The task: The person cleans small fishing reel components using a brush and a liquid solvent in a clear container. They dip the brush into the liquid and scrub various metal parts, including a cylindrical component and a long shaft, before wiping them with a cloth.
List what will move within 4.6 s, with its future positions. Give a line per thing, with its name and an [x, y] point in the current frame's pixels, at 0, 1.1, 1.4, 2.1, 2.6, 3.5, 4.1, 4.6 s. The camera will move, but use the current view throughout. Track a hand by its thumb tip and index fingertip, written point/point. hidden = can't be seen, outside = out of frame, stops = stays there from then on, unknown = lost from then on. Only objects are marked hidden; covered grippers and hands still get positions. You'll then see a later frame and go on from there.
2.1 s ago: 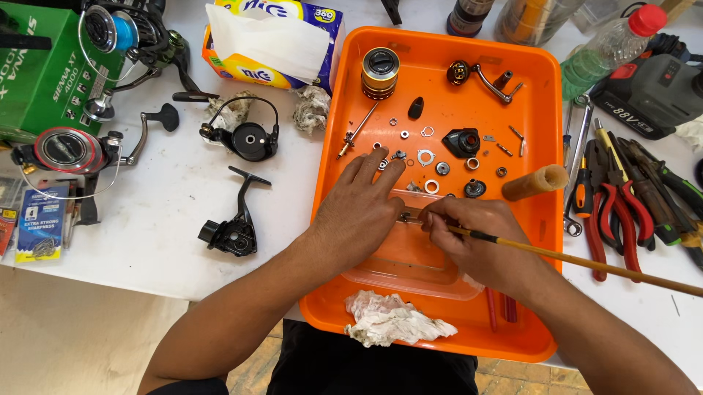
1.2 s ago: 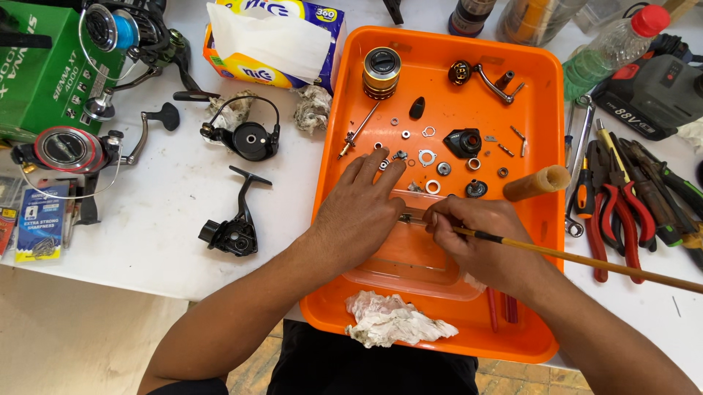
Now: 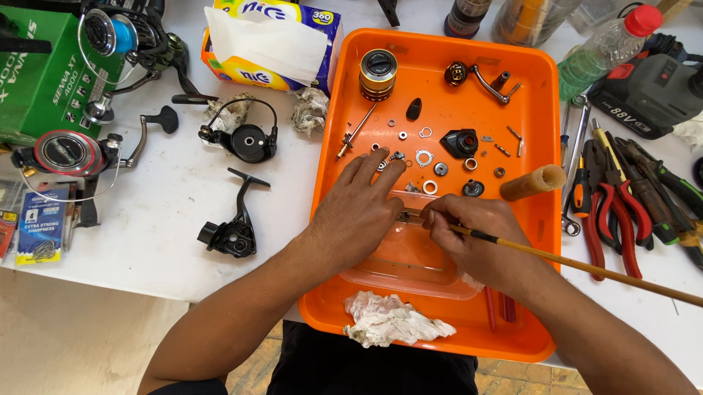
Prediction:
long wooden-handled paintbrush: [555, 258] [555, 260] [554, 260] [550, 266] [551, 272] [550, 266] [551, 270] [553, 212]

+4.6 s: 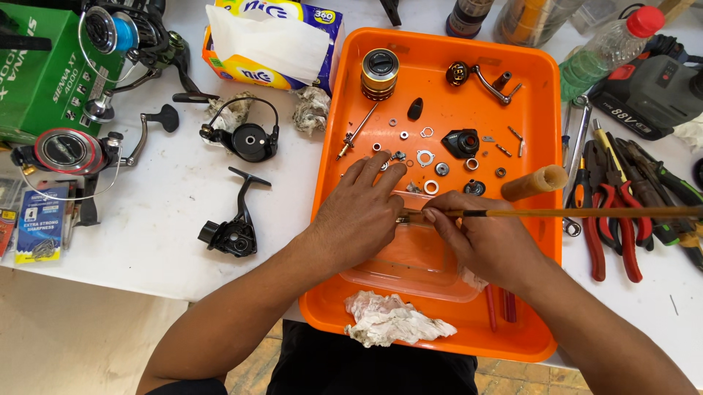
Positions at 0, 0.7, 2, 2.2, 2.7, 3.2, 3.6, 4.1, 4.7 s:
long wooden-handled paintbrush: [555, 213] [555, 206] [559, 212] [560, 200] [559, 187] [557, 191] [549, 196] [558, 202] [560, 221]
right hand: [430, 209]/[428, 204] [428, 212]/[424, 210] [428, 210]/[425, 209] [426, 214]/[423, 214] [428, 211]/[426, 209] [430, 211]/[426, 209] [425, 216]/[421, 212] [424, 218]/[420, 214] [422, 220]/[416, 216]

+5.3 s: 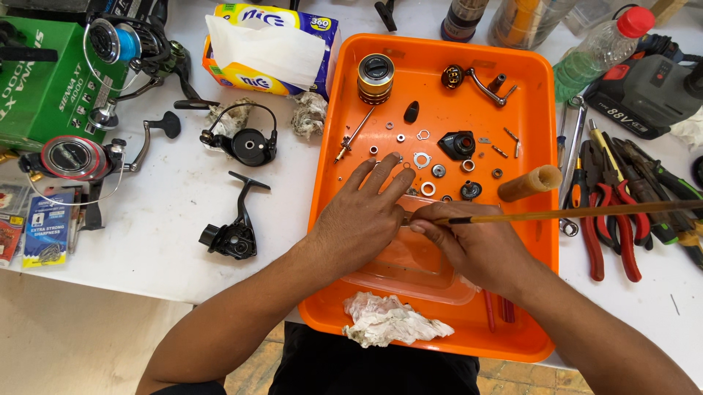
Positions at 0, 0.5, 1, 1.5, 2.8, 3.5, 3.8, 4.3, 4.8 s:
long wooden-handled paintbrush: [555, 214] [554, 198] [551, 197] [553, 181] [553, 189] stops

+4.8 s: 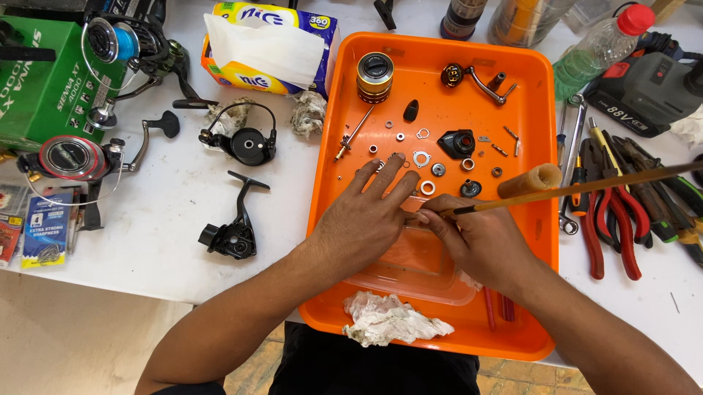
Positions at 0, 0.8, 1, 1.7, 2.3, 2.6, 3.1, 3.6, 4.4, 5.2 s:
long wooden-handled paintbrush: [552, 193] [554, 195] [554, 194] [553, 216] [549, 199] [554, 192] [554, 193] [554, 194] [548, 195] [554, 188]

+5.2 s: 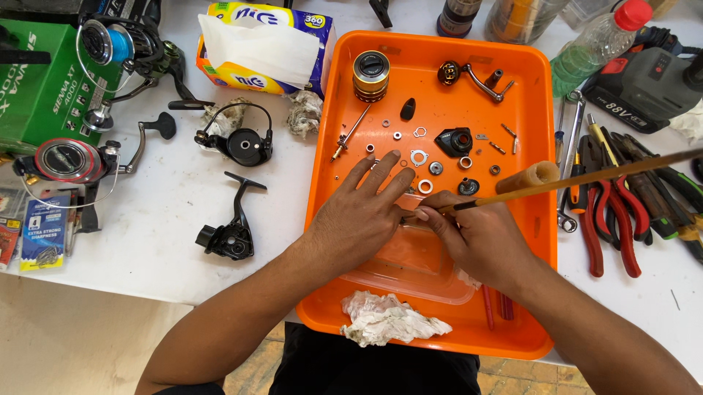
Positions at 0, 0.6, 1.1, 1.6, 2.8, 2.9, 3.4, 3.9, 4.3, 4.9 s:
long wooden-handled paintbrush: [551, 185] [550, 180] [551, 196] [553, 209] [554, 223] [551, 209] [551, 186] stops
left hand: [399, 207]/[387, 211] [391, 218]/[386, 210] stops
right hand: [424, 209]/[418, 207] [426, 207]/[418, 206] [420, 212]/[415, 207] [416, 217]/[412, 215] [413, 224]/[409, 222] [419, 217]/[415, 215] [421, 211]/[417, 211] [419, 215]/[419, 215] stops

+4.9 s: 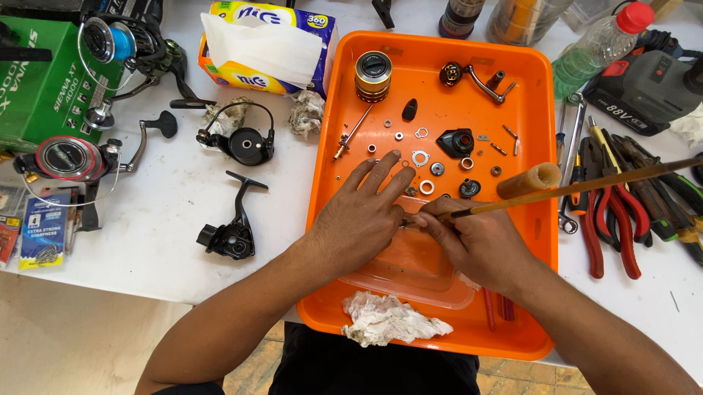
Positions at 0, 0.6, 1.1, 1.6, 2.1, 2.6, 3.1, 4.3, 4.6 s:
long wooden-handled paintbrush: [552, 192] [548, 205] [554, 197] [556, 205] [544, 215] [573, 172] [570, 166] [571, 174] [572, 178]
left hand: [389, 218]/[386, 214] [390, 218]/[387, 214] [387, 222]/[387, 213] [388, 220]/[385, 215] [386, 220]/[383, 216] [397, 221]/[392, 211] [404, 216]/[396, 225] [416, 229]/[413, 221] [413, 225]/[415, 221]
right hand: [422, 218]/[418, 217] [420, 215]/[420, 214] [419, 216]/[417, 217] [418, 220]/[414, 221] [418, 224]/[418, 225] [462, 197]/[447, 215] [442, 218]/[424, 220] [436, 225]/[424, 220] [447, 221]/[429, 221]

